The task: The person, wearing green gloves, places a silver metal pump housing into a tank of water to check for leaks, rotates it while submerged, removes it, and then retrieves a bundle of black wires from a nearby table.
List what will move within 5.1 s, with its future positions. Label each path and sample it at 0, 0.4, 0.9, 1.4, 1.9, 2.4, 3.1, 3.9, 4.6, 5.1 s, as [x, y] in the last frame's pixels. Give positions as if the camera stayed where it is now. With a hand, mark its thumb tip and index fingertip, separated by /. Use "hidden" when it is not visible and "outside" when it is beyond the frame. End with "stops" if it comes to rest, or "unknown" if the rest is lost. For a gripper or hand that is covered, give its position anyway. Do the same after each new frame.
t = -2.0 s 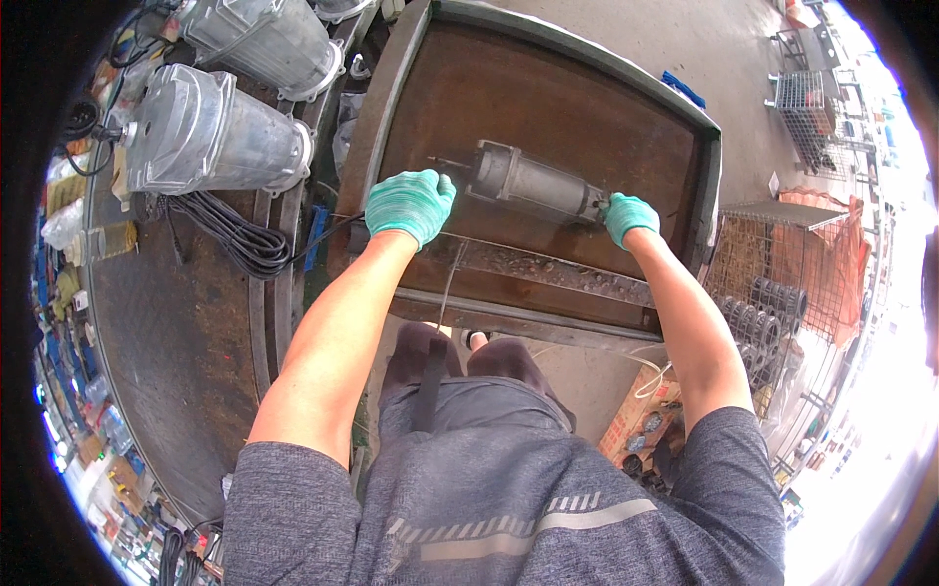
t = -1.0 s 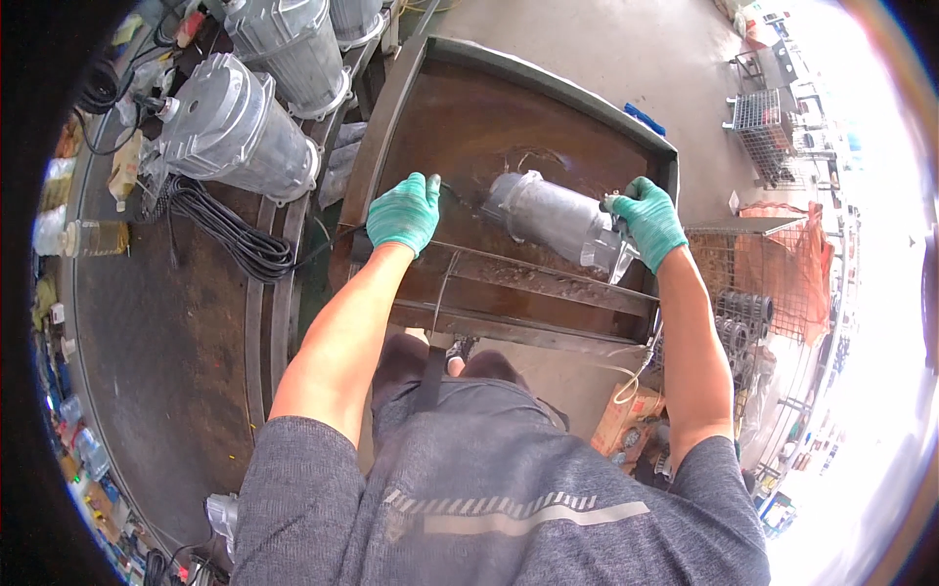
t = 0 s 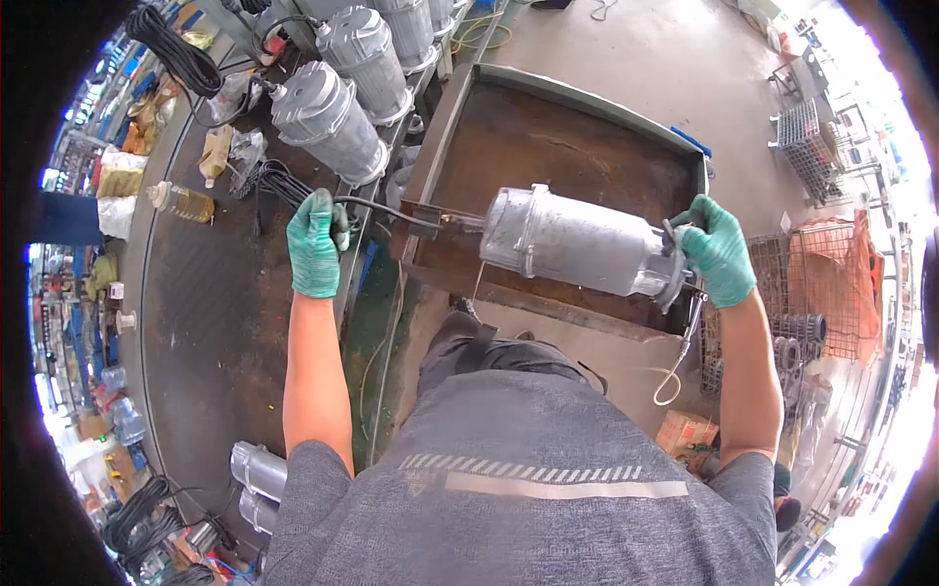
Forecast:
silver metal pump housing: [578, 243] [540, 273] stops
left hand: [324, 193]/[334, 219] [304, 248]/[321, 273] [384, 341]/[363, 347] [409, 291]/[406, 272] [428, 274]/[415, 245] [442, 251]/[437, 244] [442, 247]/[443, 243] [447, 232]/[445, 244] [433, 249]/[434, 252] [435, 234]/[428, 256]
right hand: [681, 228]/[688, 233] [622, 271]/[623, 269] [605, 281]/[615, 280] [609, 280]/[615, 273] [608, 284]/[616, 279] stops

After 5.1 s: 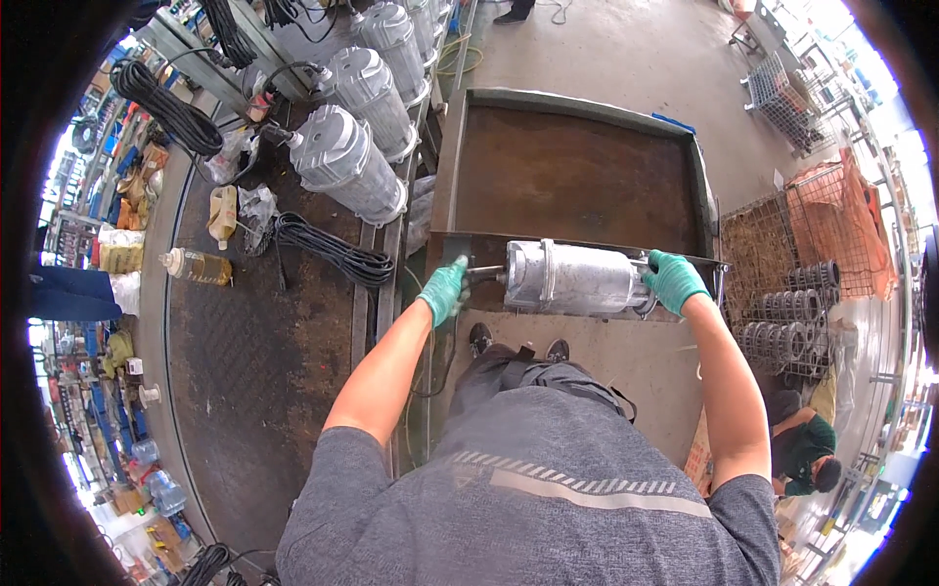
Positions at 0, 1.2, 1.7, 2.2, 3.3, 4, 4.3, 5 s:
left hand: [467, 257]/[465, 279] [520, 286]/[500, 249] [521, 283]/[505, 244] [523, 281]/[506, 242] [514, 285]/[503, 244] [514, 283]/[502, 243] stops
right hand: [642, 271]/[651, 266] [644, 289]/[657, 278] [658, 278]/[650, 262] [656, 286]/[649, 277] [658, 283]/[653, 272] [658, 275]/[658, 263] [658, 277]/[656, 261] [722, 292]/[725, 293]

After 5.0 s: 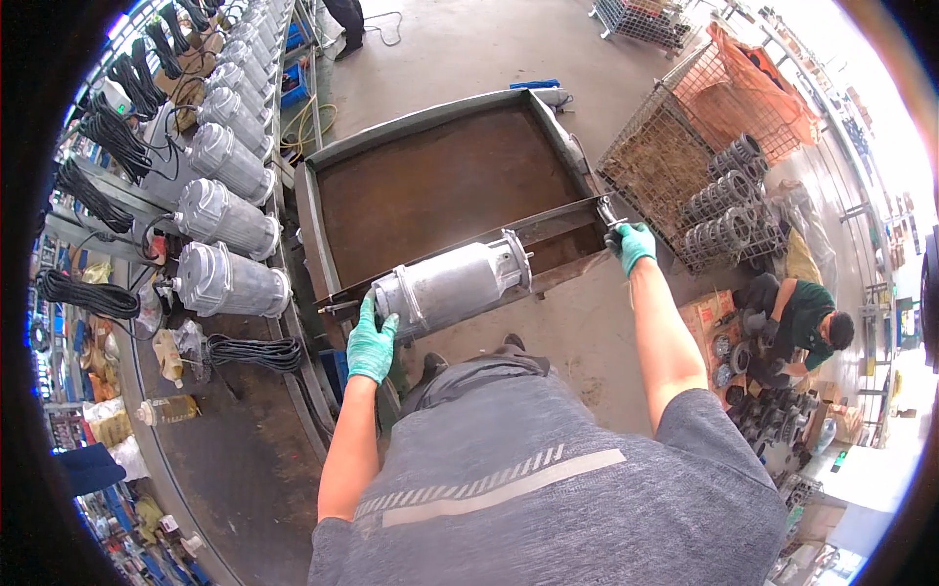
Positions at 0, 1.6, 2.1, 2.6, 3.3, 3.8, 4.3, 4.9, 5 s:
silver metal pump housing: [448, 287] [457, 292] [378, 394] [338, 561] [344, 528] stops
coiled black power cable: [254, 353] hidden hidden hidden outside hidden outside hidden outside
right hand: [618, 222]/[622, 222] [510, 242]/[507, 253] [424, 367]/[423, 367] [364, 508]/[368, 509] [384, 457]/[387, 451] [460, 308]/[462, 306] [504, 287]/[508, 286] [503, 316]/[498, 312] [493, 318]/[492, 316]

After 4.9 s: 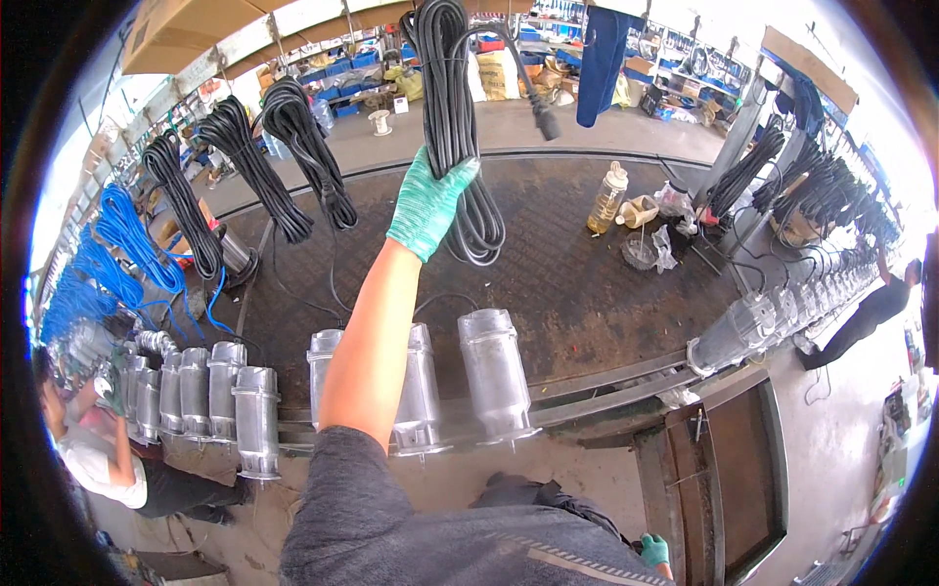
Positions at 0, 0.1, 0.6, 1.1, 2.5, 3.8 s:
coiled black power cable: [452, 125] [456, 125] [457, 114] [450, 148] [476, 139] [476, 139]
coiled black power cable: [745, 171] [745, 171] [745, 171] [745, 171] [768, 179] [784, 240]
left hand: [481, 166]/[462, 150] [473, 177]/[443, 159] [472, 177]/[435, 161] [460, 173]/[452, 160] [730, 219]/[717, 204] [749, 224]/[741, 212]
right hand: [637, 544]/[639, 539] [642, 537]/[641, 536] [642, 552]/[638, 553] [634, 564]/[630, 565] outside outside

